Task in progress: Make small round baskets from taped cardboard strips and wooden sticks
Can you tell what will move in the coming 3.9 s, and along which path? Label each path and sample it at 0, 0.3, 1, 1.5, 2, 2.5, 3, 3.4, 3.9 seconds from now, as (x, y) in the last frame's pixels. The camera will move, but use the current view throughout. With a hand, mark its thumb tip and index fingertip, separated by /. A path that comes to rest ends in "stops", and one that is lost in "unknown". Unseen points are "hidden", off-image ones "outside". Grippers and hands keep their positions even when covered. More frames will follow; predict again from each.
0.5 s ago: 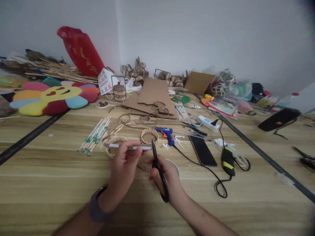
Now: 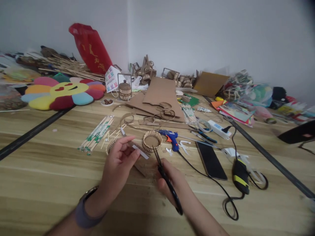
black scissors: (165, 177) (161, 180) stops
cardboard strip with white tape: (132, 144) (138, 148) (138, 146) (138, 145) (138, 145) (139, 145) (140, 146) (137, 144) (138, 144)
left hand: (140, 149)/(134, 138) (143, 154)/(143, 146) (143, 154)/(143, 145) (143, 153)/(144, 142) (143, 154)/(145, 142) (143, 155)/(146, 143) (144, 157)/(146, 144) (143, 155)/(143, 141) (143, 156)/(143, 140)
right hand: (156, 182)/(153, 170) (153, 188)/(148, 178) (151, 187)/(149, 181) (150, 187)/(150, 183) (149, 189)/(150, 184) (150, 192)/(149, 183) (153, 195)/(148, 182) (158, 193)/(148, 182) (159, 191)/(148, 182)

